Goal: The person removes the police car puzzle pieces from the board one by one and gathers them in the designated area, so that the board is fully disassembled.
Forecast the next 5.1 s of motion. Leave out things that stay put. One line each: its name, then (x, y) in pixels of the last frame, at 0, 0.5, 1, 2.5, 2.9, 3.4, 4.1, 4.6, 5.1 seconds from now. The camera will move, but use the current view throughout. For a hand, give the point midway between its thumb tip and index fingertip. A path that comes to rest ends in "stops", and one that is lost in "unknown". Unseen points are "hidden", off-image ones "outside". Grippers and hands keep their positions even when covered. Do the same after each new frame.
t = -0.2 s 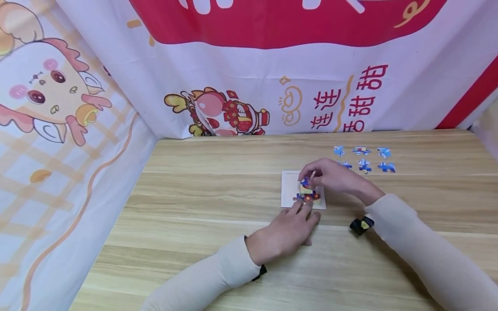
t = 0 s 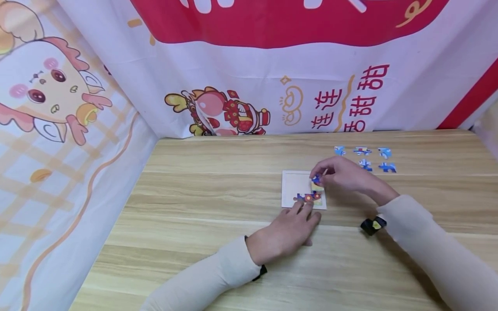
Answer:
blue and yellow corner puzzle piece: (317, 183) (345, 182) (350, 185) stops
right hand: (311, 178) (338, 175) (345, 179) (342, 178) (341, 178) (341, 180) (331, 178) (307, 182) (297, 190)

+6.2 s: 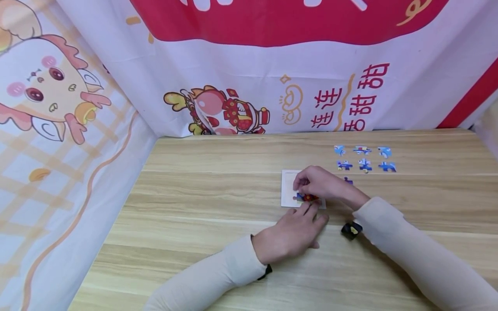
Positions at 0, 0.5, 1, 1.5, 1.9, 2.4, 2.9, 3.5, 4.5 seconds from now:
blue and red edge puzzle piece: (303, 198) (303, 198) (303, 198) (303, 197) (307, 192) (330, 182) (363, 179) (369, 183) (369, 184)
left hand: (319, 231) (319, 230) (319, 231) (320, 230) (319, 230) (315, 226) (304, 220) unknown
right hand: (293, 191) (294, 192) (296, 193) (298, 192) (302, 185) (326, 176) (357, 173) (364, 178) (367, 179)

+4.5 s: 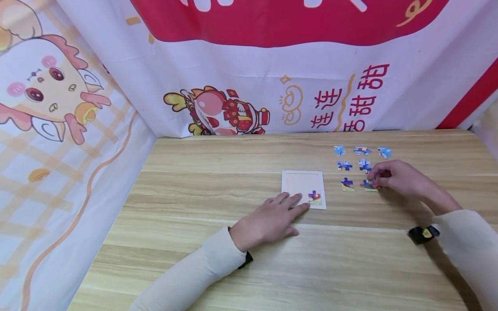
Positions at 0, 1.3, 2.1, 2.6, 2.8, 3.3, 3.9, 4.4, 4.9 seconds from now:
blue, red and green corner puzzle piece: (315, 198) (315, 198) (315, 197) (314, 197) (314, 196) (315, 197) (314, 196) (327, 190) (365, 183)
right hand: (367, 180) (323, 185) (309, 190) (308, 189) (308, 190) (310, 193) (309, 195) (320, 187) (355, 178)

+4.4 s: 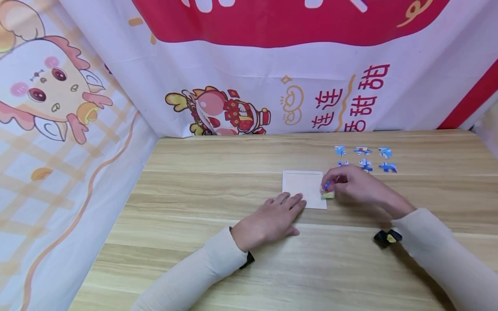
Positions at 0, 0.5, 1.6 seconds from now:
blue, red and green corner puzzle piece: (328, 190) (365, 183) hidden
right hand: (321, 186) (356, 178) unknown

